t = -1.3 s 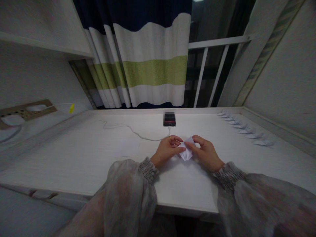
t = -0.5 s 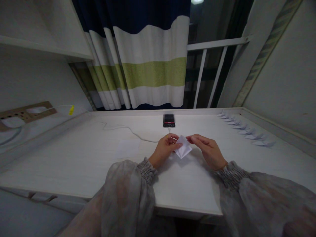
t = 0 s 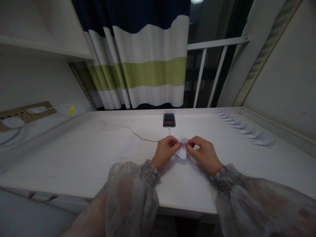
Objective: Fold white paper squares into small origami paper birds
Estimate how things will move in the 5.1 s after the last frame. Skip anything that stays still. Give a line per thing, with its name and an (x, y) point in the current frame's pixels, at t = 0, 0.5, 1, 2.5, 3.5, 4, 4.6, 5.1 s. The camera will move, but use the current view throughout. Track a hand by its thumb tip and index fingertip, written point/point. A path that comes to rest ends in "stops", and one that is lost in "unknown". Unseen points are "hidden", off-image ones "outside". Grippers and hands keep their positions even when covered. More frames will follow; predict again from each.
left hand: (183, 145)/(178, 145) (183, 145)/(180, 146) (185, 144)/(180, 142) (186, 154)/(182, 143) (187, 157)/(183, 141) (185, 150)/(185, 142) (186, 155)/(187, 144) (185, 157)/(186, 144)
right hand: (187, 145)/(187, 149) (184, 145)/(183, 145) (186, 143)/(184, 141) (185, 147)/(185, 148) (186, 145)/(188, 145) (186, 145)/(187, 135) (186, 154)/(184, 152) (189, 156)/(183, 152)

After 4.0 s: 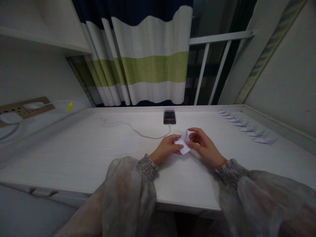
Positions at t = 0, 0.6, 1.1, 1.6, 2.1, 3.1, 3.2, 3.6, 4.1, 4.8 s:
left hand: (186, 147)/(186, 139) (187, 152)/(188, 141) (186, 154)/(187, 141) (187, 156)/(188, 143) (187, 157)/(189, 143) (187, 158)/(189, 142) (188, 157)/(190, 142) (190, 158)/(191, 143) (189, 159)/(189, 143) (187, 157)/(187, 140)
right hand: (187, 142)/(188, 132) (187, 151)/(185, 149) (190, 153)/(184, 148) (189, 152)/(186, 153) (188, 152)/(188, 154) (188, 151)/(189, 153) (188, 152)/(188, 154) (188, 152)/(187, 154) (188, 152)/(188, 154) (189, 148)/(189, 127)

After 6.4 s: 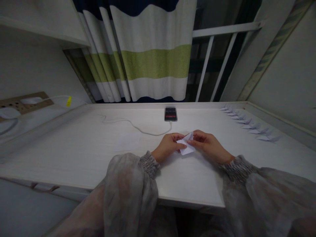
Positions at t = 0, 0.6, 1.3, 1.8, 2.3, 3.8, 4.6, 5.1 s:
left hand: (188, 148)/(188, 140) (190, 149)/(188, 143) (189, 151)/(187, 145) (189, 152)/(188, 146) (189, 153)/(191, 149) (185, 151)/(187, 144) (189, 149)/(188, 140) (188, 148)/(187, 147)
right hand: (188, 142)/(188, 141) (188, 140)/(190, 142) (189, 139)/(189, 141) (190, 138)/(188, 139) (190, 139)/(187, 139) (190, 138)/(190, 142) (193, 137)/(194, 141) (190, 140)/(192, 140)

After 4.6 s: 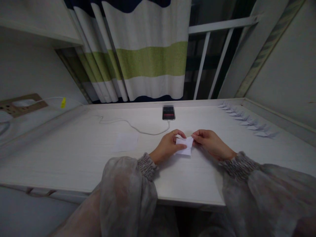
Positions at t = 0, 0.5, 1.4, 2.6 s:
partly folded white origami paper: (184, 145) (183, 149) (181, 138) (182, 143)
left hand: (187, 148)/(186, 139) (186, 147)/(185, 146) (184, 137)/(178, 135) (187, 140)/(181, 137)
right hand: (191, 136)/(192, 139) (189, 138)/(190, 139) (184, 138)/(189, 135) (190, 131)/(193, 140)

